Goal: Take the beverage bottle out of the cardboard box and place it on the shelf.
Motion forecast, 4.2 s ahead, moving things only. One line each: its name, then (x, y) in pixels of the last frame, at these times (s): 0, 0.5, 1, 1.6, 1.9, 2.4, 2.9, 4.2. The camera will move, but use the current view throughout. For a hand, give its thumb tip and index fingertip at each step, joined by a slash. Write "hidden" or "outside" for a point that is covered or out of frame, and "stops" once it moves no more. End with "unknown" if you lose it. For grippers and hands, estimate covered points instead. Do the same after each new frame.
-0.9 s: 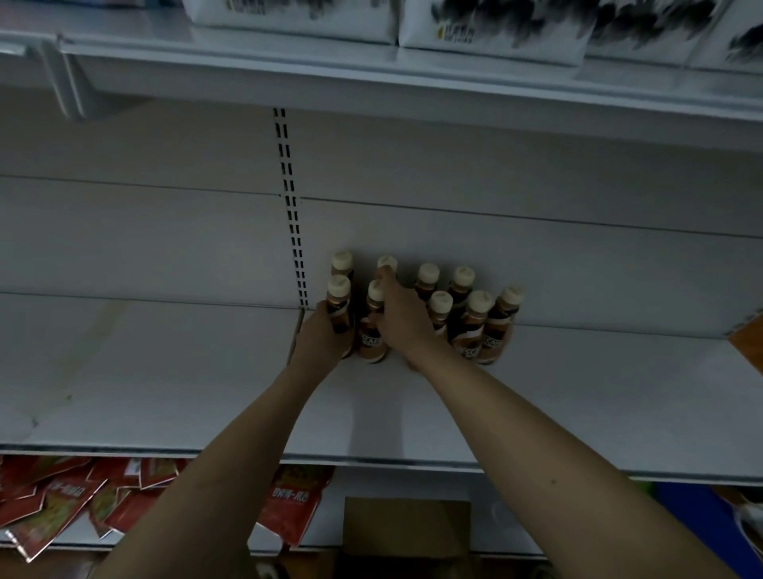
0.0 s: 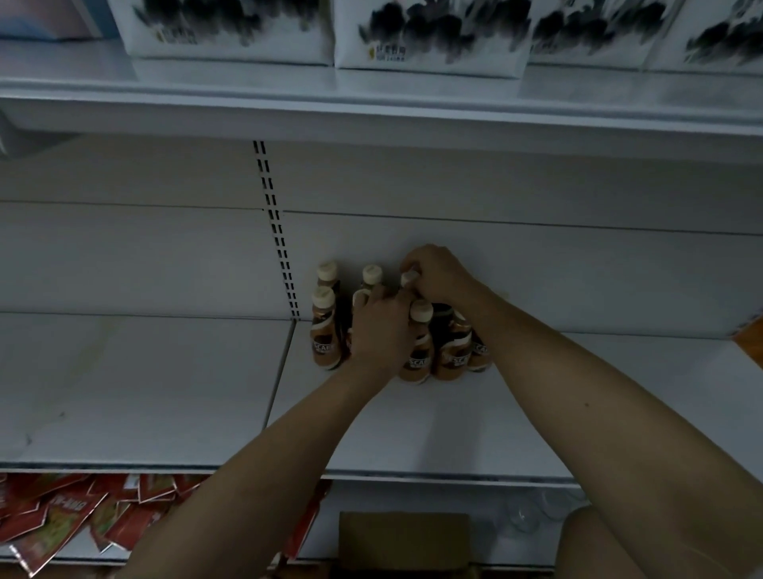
brown coffee bottle with cream cap: (416, 346) (403, 342) stops
brown coffee bottle with cream cap: (479, 347) (479, 347) (479, 347) (479, 347) (488, 335) (471, 334) (465, 342) (465, 342)
brown coffee bottle with cream cap: (441, 315) (441, 315) (453, 300) (444, 298) stops
left hand: (419, 321)/(413, 295) (409, 309)/(401, 292) (467, 312)/(455, 278) (450, 312)/(449, 287) (375, 307)/(346, 261) (321, 263)/(304, 255) (335, 270)/(335, 267) (410, 318)/(408, 290)
right hand: (410, 284)/(405, 271) (421, 270)/(420, 251) (459, 280)/(446, 275) (455, 273)/(461, 260) (479, 331)/(488, 313) (454, 326)/(472, 315) (364, 264)/(367, 247) (409, 279)/(395, 280)

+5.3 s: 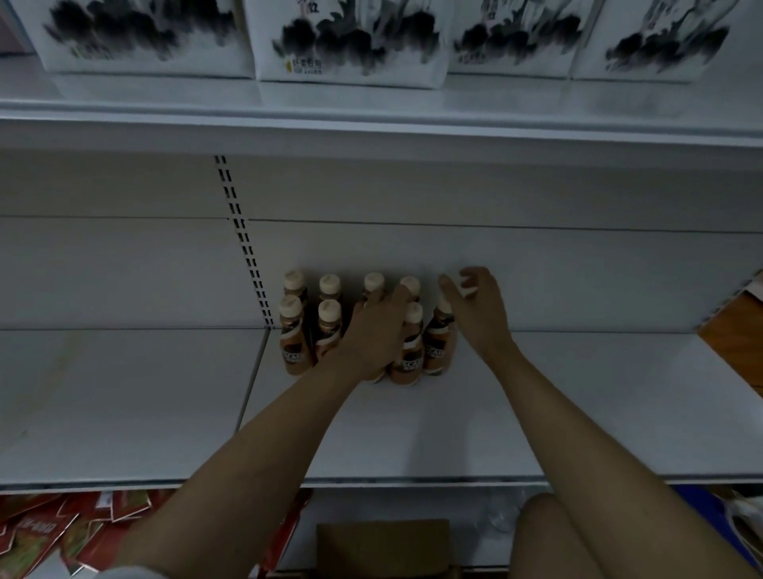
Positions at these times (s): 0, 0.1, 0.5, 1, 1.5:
right hand: (441, 279)/(457, 275) (431, 309)/(449, 302) (431, 332)/(445, 329) (430, 328)/(433, 316) (450, 298)/(459, 287)

